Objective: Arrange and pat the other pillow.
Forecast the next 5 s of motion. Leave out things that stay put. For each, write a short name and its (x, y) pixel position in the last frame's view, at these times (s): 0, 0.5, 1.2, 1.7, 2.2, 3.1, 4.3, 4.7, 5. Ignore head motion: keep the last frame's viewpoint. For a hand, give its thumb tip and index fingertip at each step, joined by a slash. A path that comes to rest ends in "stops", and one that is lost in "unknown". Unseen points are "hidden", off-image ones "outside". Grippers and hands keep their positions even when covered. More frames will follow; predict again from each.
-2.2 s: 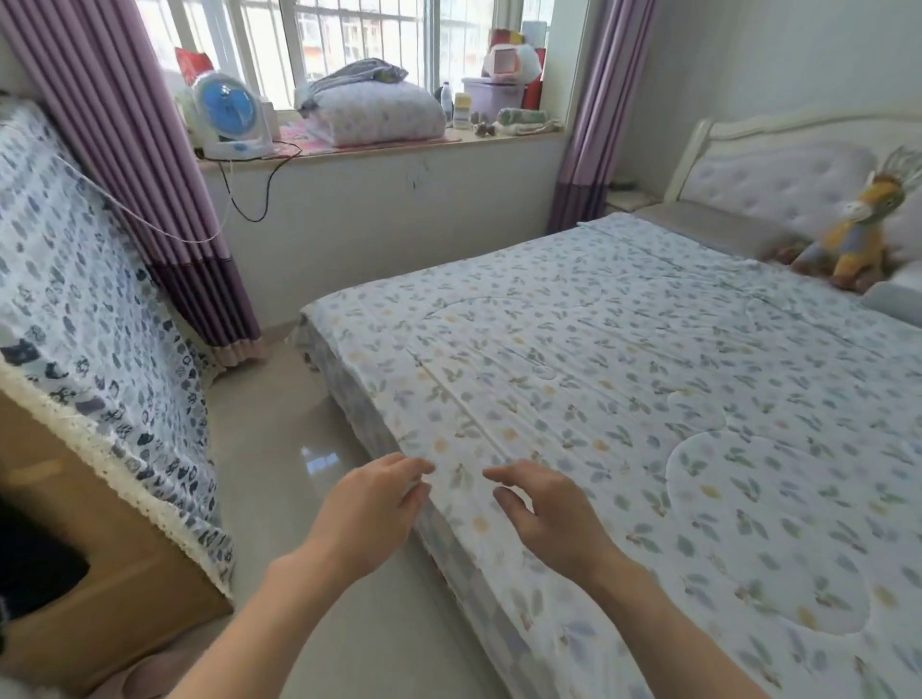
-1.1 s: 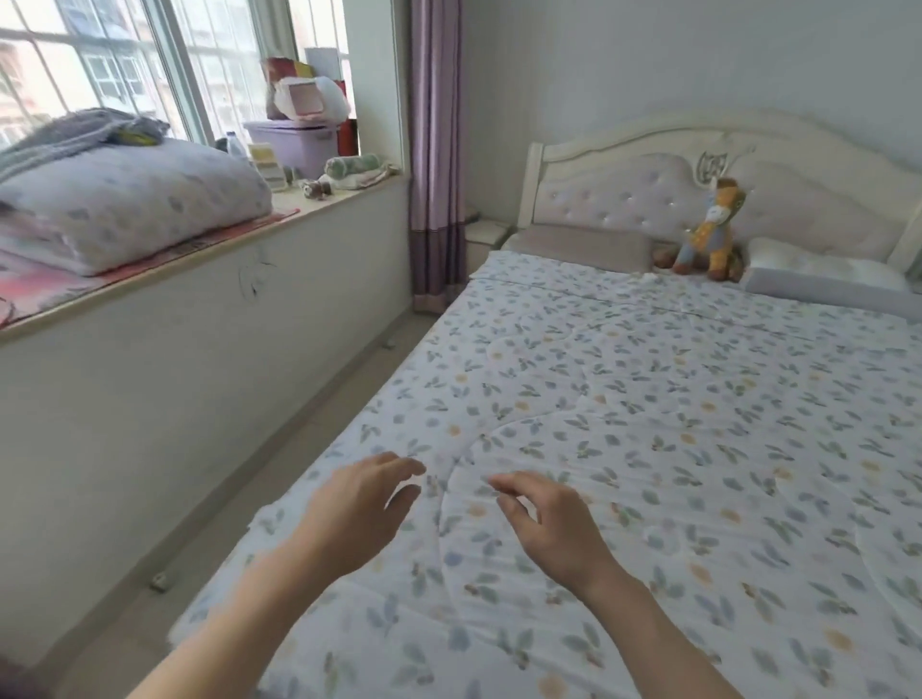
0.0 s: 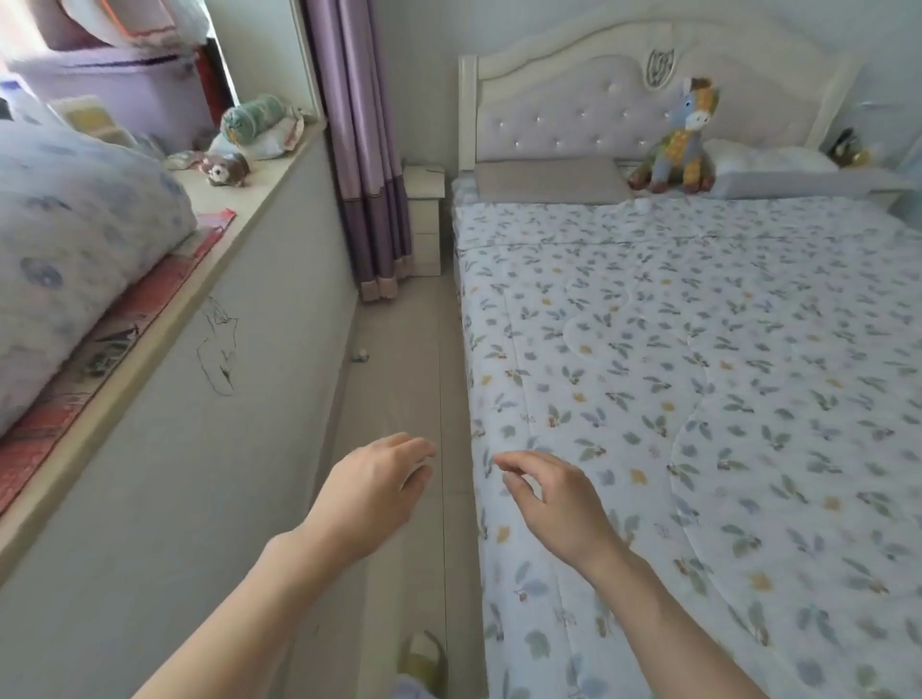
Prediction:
taupe quilted pillow: (552, 180) (552, 180) (552, 180) (552, 180) (552, 180) (552, 180) (556, 214) (550, 235) (550, 235)
left hand: (428, 456)/(434, 451) (435, 227)/(442, 233) (474, 145)/(483, 150) (474, 166)/(481, 171) (466, 209)/(472, 208) (462, 179)/(471, 180) (489, 155)/(494, 157) (510, 156)/(519, 154) (525, 141)/(532, 133)
right hand: (507, 471)/(491, 457) (484, 241)/(479, 236) (496, 177)/(498, 175) (478, 187)/(479, 191) (453, 243)/(471, 240) (465, 196)/(468, 201) (496, 163)/(497, 165) (514, 153)/(527, 153) (530, 149)/(544, 149)

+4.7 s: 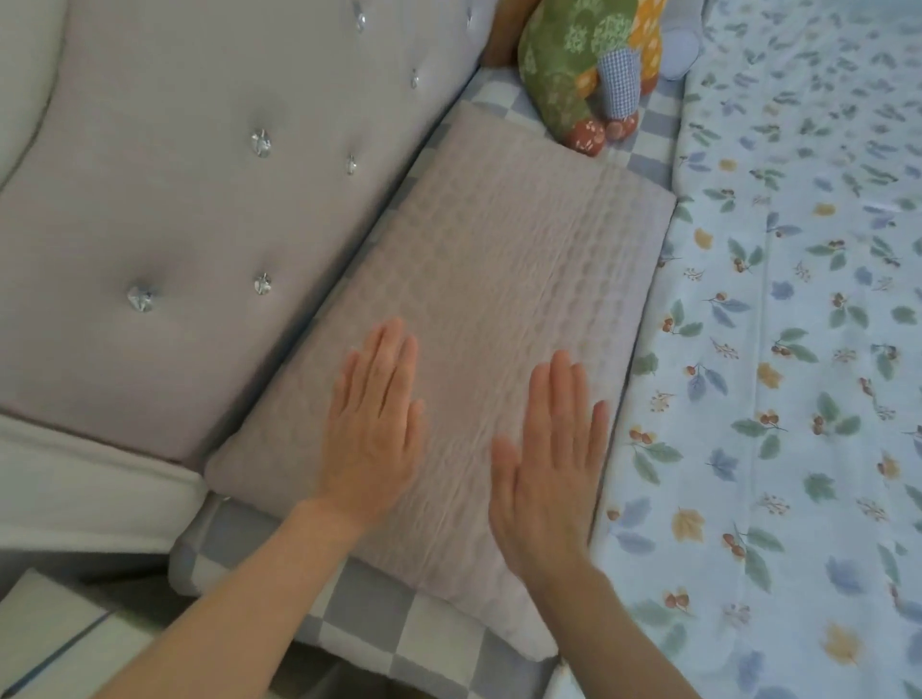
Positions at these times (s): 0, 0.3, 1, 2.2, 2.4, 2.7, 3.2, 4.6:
taupe quilted pillow: (468, 353) (468, 353) (468, 353) (489, 328) (488, 344) stops
left hand: (410, 402)/(403, 355) (422, 315)/(395, 255) (480, 196)/(469, 148) (447, 153)/(430, 123) (493, 136)/(483, 103) (479, 197)/(466, 156) (364, 298)/(339, 263) (547, 98)/(540, 56)
right hand: (504, 430)/(536, 374) (544, 357)/(579, 310) (586, 229)/(617, 198) (624, 202)/(645, 210) (644, 141)/(691, 113) (583, 213)/(615, 184) (464, 324)/(483, 296) (659, 132)/(704, 101)

